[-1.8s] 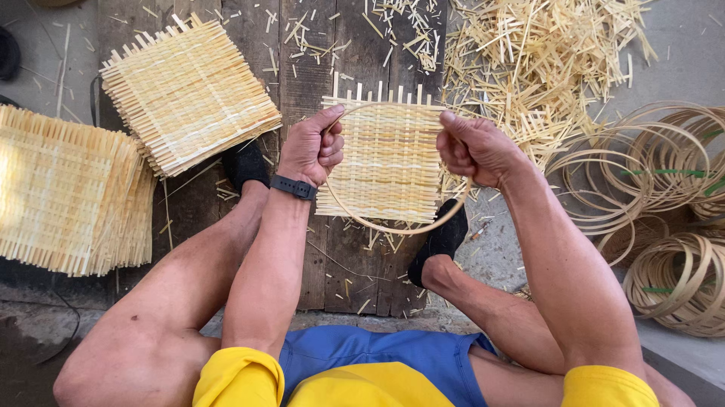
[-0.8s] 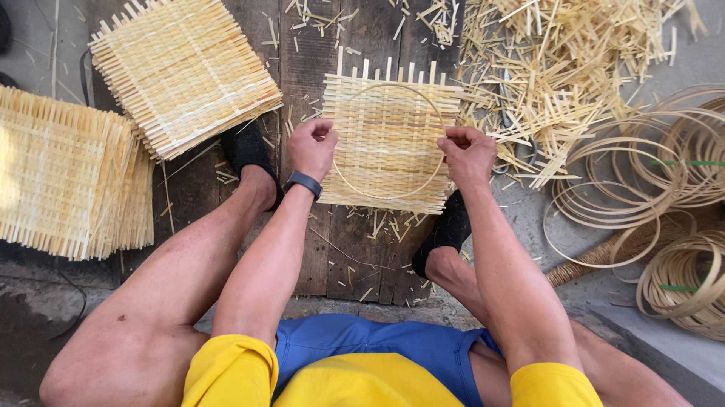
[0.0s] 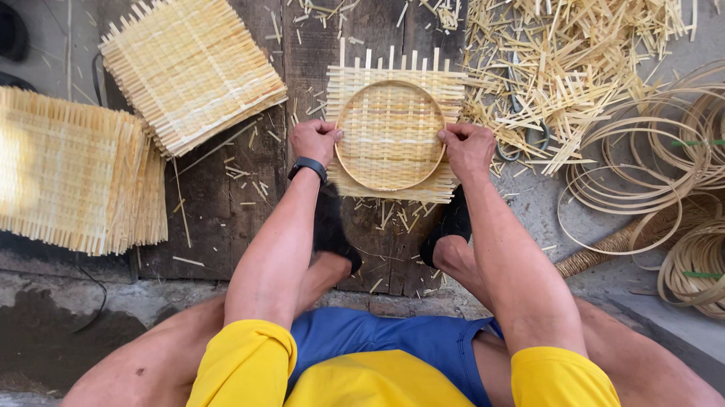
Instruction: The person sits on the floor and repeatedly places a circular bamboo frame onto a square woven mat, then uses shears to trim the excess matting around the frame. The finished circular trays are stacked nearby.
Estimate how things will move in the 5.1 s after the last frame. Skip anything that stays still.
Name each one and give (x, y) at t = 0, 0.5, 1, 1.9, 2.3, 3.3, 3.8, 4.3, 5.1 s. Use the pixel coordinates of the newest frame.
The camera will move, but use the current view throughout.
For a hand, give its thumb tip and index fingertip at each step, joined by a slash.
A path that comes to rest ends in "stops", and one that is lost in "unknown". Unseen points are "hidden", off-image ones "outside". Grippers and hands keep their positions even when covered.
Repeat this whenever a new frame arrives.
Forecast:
thin bamboo hoop: (390, 136) (392, 136) (390, 143) (393, 132) (397, 135) (390, 146) (409, 124) (395, 137) (391, 136)
woven bamboo mat: (392, 132) (392, 132) (392, 132) (392, 120) (398, 122) (391, 140) (417, 121) (413, 130) (405, 129)
round wooden mold with block base: hidden hidden hidden hidden hidden hidden (410, 108) (394, 139) (391, 137)
large metal shears: (519, 115) (519, 115) (519, 115) (519, 115) (519, 115) (519, 115) (519, 115) (519, 115) (517, 131)
left hand: (339, 133)/(333, 127) (342, 134)/(335, 130) (342, 141)/(334, 135) (389, 87)/(387, 79) (391, 83)/(391, 81) (397, 108)/(385, 101) (392, 158)/(400, 144) (390, 165)/(371, 126) (413, 158)/(371, 111)
right hand: (442, 132)/(449, 125) (443, 133)/(448, 129) (438, 138)/(444, 134) (372, 180)/(362, 148) (359, 181)/(360, 145) (444, 84)/(436, 102) (543, 178)/(545, 176) (522, 146)/(531, 123) (510, 163)/(520, 149)

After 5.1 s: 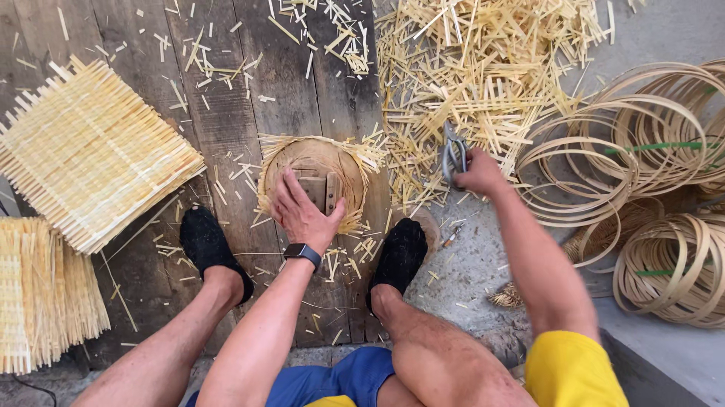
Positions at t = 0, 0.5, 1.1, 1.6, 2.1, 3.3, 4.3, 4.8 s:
thin bamboo hoop: (313, 185) (314, 183) (313, 188) (320, 184) (322, 183) (332, 187) (327, 188) (324, 191)
woven bamboo mat: (315, 184) (317, 182) (316, 185) (323, 183) (325, 181) (332, 189) (323, 189) (322, 191)
round wooden mold with block base: (313, 187) (314, 184) (313, 187) (320, 184) (322, 183) (332, 186) (327, 188) (324, 191)
large metal shears: (453, 149) (483, 202) (460, 182) (419, 184) (406, 188) (390, 159) stops
left hand: (342, 200)/(283, 167) (343, 199)/(284, 167) (337, 197)/(278, 159) (344, 203)/(303, 152) (346, 204)/(305, 152) (355, 219)/(353, 167) (357, 193)/(318, 162) (353, 208)/(331, 167)
right hand: (455, 180)/(466, 162) (476, 217)/(478, 211) (444, 195)/(461, 199) (398, 195)/(403, 210) (398, 203)/(422, 198) (410, 168)/(422, 159) (404, 173)/(412, 161) (411, 165)/(417, 160)

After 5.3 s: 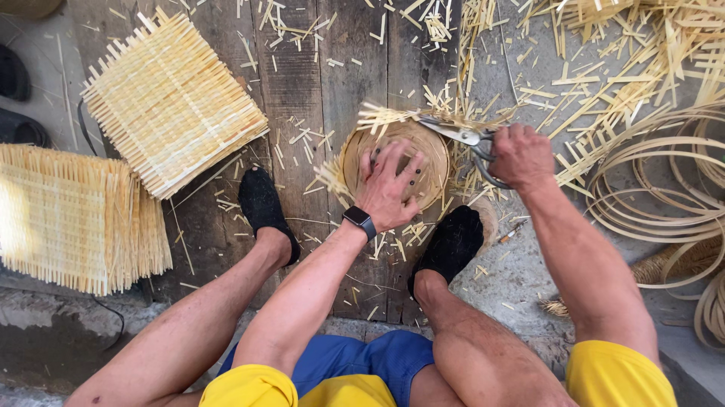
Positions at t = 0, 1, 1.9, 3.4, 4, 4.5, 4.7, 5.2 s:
thin bamboo hoop: (394, 170) (396, 163) (399, 166) (395, 173) (398, 176) (412, 171) stops
woven bamboo mat: (392, 170) (395, 163) (399, 164) (395, 173) (398, 176) (412, 171) stops
round wooden mold with block base: (395, 170) (397, 166) (398, 168) (395, 174) (396, 178) (409, 176) stops
large metal shears: (471, 138) (463, 138) (472, 139) (458, 141) (550, 110) stops
left hand: (413, 201)/(424, 153) (398, 199)/(398, 133) (412, 201)/(424, 141) (415, 200)/(389, 138) (385, 141)/(364, 126) (407, 133)/(400, 121) (407, 132)/(398, 120) (365, 166)/(359, 162)
right hand: (498, 143)/(508, 141) (471, 163)/(499, 141) (486, 155)/(509, 141) (473, 159)/(492, 142) (526, 147)/(566, 130) (450, 144)/(455, 145) (451, 144)/(456, 150) (456, 178)/(456, 180)

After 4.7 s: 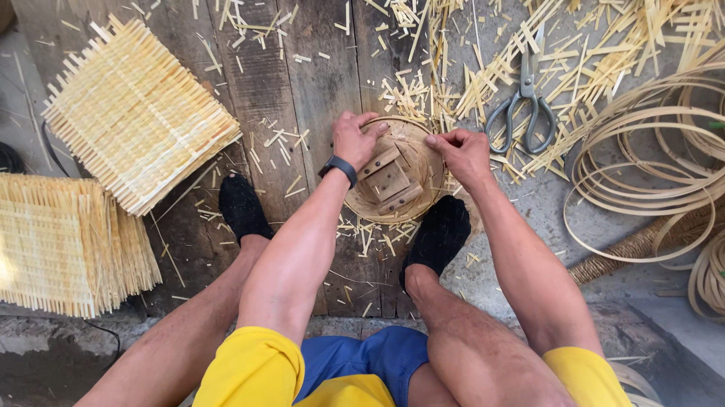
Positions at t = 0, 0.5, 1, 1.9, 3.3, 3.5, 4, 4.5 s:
round wooden mold with block base: (389, 174) (388, 176) (383, 175) (398, 171) (446, 183) (400, 170) (360, 163) (360, 163)
woven bamboo mat: (141, 114) (141, 114) (141, 114) (141, 114) (141, 114) (141, 114) (136, 115) (106, 68)
left hand: (384, 128)/(374, 116) (344, 166)/(338, 162) (352, 202)/(361, 198) (381, 191)/(370, 163) (392, 134)/(394, 146) (357, 156)/(361, 155) (176, 164)/(147, 129) (88, 121)/(93, 98)
right hand: (428, 138)/(435, 143) (437, 173)/(438, 174) (427, 192)/(425, 194) (395, 191)/(430, 157) (474, 198)/(466, 169) (473, 177)/(427, 158) (428, 191)/(416, 188) (443, 177)/(428, 172)

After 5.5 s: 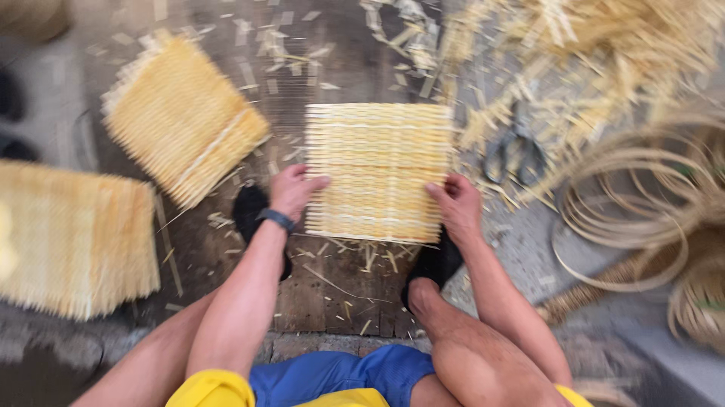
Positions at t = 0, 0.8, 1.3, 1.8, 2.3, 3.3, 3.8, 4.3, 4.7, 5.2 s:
thin bamboo hoop: hidden (624, 238) (614, 208) (375, 227) (367, 213) (384, 170) stops
left hand: (326, 181)/(315, 166) (279, 138)/(252, 123) (307, 130)/(304, 116) (297, 159)/(332, 164) (296, 159)/(296, 191) (335, 166)/(329, 149) (334, 168)/(328, 158) stops
right hand: (431, 187)/(436, 178) (553, 238)/(573, 234) (564, 239)/(573, 237) (473, 239)/(461, 201) (447, 166)/(431, 179) (435, 165)/(444, 152) stops

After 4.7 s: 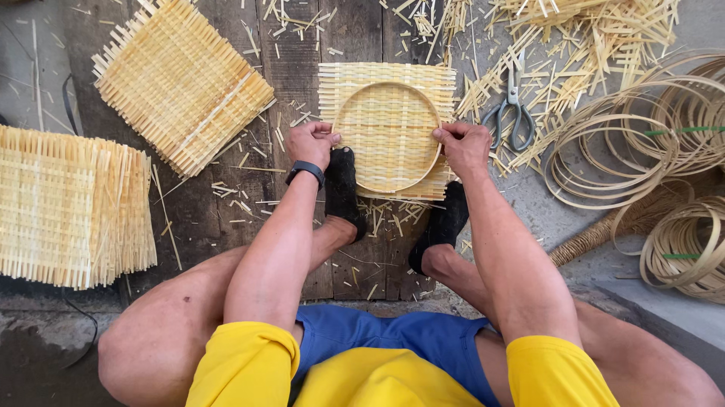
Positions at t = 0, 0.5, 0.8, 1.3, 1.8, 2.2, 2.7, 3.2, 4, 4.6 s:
round wooden mold with block base: hidden hidden hidden hidden hidden hidden (394, 120) (374, 138) (383, 143) (382, 138)
large metal shears: (511, 102) (511, 102) (511, 102) (511, 102) (511, 102) (511, 102) (511, 102) (511, 102) (500, 143) (455, 149)
thin bamboo hoop: (386, 137) (388, 136) (380, 131) (383, 126) (387, 124) (384, 131) (392, 119) (374, 141) (383, 144) (382, 140)
left hand: (337, 138)/(329, 129) (336, 136)/(331, 129) (328, 127)/(321, 121) (374, 75)/(372, 73) (383, 67)/(377, 75) (378, 73)/(369, 88) (398, 103)/(383, 83) (340, 169)/(345, 149) (401, 173)/(408, 115) (393, 170)/(389, 112)
right hand: (435, 132)/(441, 126) (438, 131)/(444, 126) (398, 140)/(417, 104) (353, 178)/(350, 137) (401, 72)/(399, 73) (411, 74)/(410, 106) (519, 80)/(516, 93) (485, 150)/(494, 147) (475, 164)/(480, 172) (441, 168)/(457, 181)

